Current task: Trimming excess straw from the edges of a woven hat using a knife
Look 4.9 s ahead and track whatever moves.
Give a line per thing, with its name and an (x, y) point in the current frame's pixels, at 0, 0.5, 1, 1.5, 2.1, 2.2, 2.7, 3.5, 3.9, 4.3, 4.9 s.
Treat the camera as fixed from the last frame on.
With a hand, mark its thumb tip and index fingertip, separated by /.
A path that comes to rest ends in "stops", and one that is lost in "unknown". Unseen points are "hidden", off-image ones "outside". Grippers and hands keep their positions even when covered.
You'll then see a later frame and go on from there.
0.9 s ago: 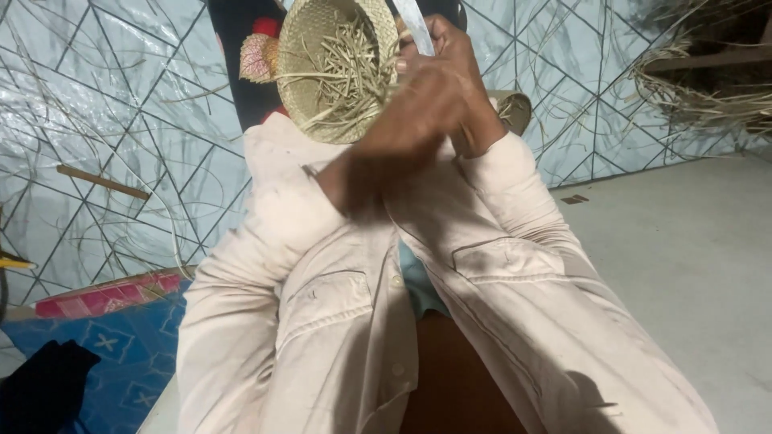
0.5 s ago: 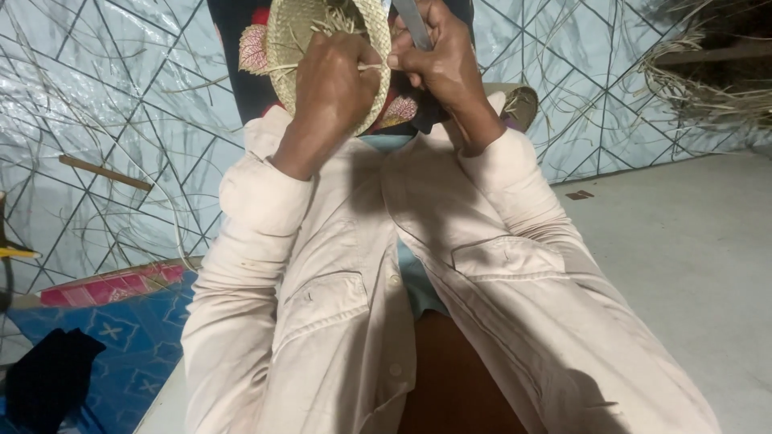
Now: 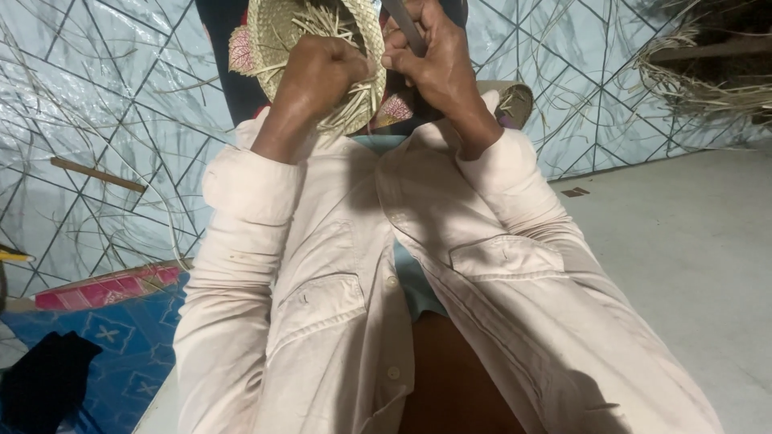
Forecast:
woven straw hat: (316, 58) (313, 57) (310, 59) (333, 43) (331, 43) (327, 43) (319, 52) (324, 53) (317, 44) stops
steel knife: (407, 27) (402, 30) (404, 16) (410, 13) (411, 17) (429, 29) (421, 85) (438, 75) (435, 78) (425, 87) (420, 95)
left hand: (365, 70)/(362, 71) (363, 89)/(366, 73) (376, 56)/(369, 65) (380, 61)/(370, 70) (383, 65)/(370, 63) (377, 63)/(378, 65) (365, 62)/(368, 60) (322, 33)/(311, 38) (373, 49)/(371, 49) (360, 51)/(371, 41) (365, 66)/(366, 69)
right hand: (390, 60)/(393, 25) (387, 60)/(389, 29) (390, 48)/(392, 15) (401, 63)/(409, 29) (410, 49)/(410, 30) (437, 53)/(432, 34) (442, 108)/(427, 78) (454, 110)/(447, 72) (449, 113)/(443, 76) (440, 116)/(433, 84) (442, 123)/(428, 92)

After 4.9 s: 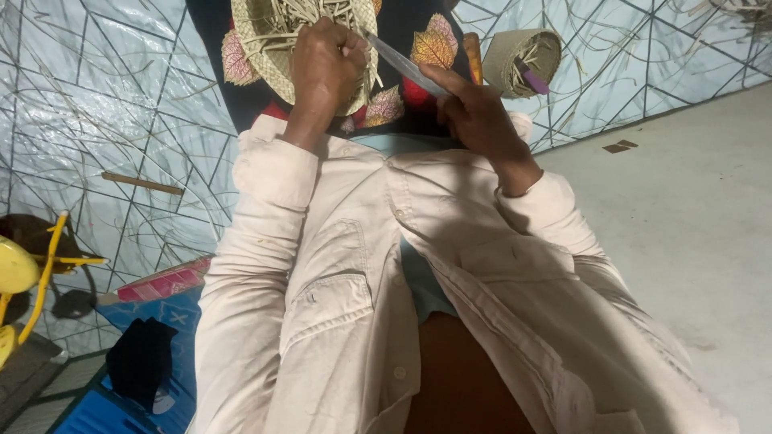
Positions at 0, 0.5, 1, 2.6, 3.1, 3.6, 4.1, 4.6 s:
left hand: (357, 50)/(358, 54) (393, 34)/(400, 43) (374, 22)/(356, 21) (366, 34)/(373, 44) unknown
right hand: (446, 101)/(424, 70) (435, 103)/(415, 71) (446, 98)/(425, 68) (430, 106)/(403, 75) (453, 107)/(434, 75) (446, 117)/(423, 83) (430, 104)/(404, 71) (440, 92)/(418, 52)

